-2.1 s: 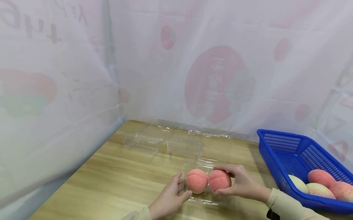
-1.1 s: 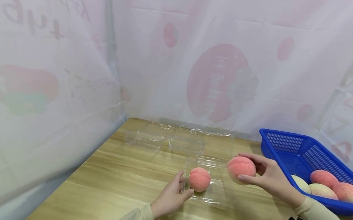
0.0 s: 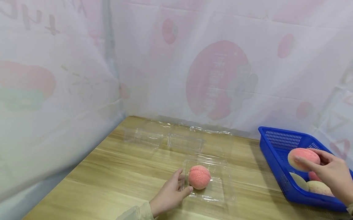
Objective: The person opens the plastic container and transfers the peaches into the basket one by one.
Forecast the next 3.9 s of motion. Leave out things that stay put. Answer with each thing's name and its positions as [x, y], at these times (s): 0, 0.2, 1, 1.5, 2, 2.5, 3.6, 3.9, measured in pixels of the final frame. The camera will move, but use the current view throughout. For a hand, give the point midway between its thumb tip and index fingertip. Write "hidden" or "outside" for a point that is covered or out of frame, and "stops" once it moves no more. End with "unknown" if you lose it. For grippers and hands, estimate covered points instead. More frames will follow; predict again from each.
pink and yellow peach: [303, 159] [305, 164] [311, 168] [310, 170] [306, 169] [288, 165] [288, 165] hidden
right hand: [297, 154] [299, 157] [304, 161] stops

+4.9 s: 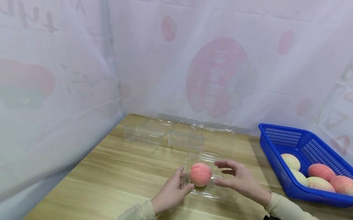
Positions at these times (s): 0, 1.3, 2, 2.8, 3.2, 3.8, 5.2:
pink and yellow peach: [200, 175] [200, 177] [201, 179] [202, 179] [202, 178] [204, 178] [213, 171]
right hand: [209, 170] [191, 177] [192, 178] [192, 178] [193, 178] [195, 176] [205, 168]

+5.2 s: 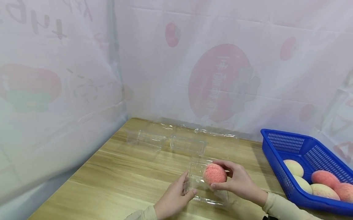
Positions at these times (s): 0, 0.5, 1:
pink and yellow peach: [215, 175] [221, 172] [239, 163]
right hand: [207, 172] [214, 169] [231, 160]

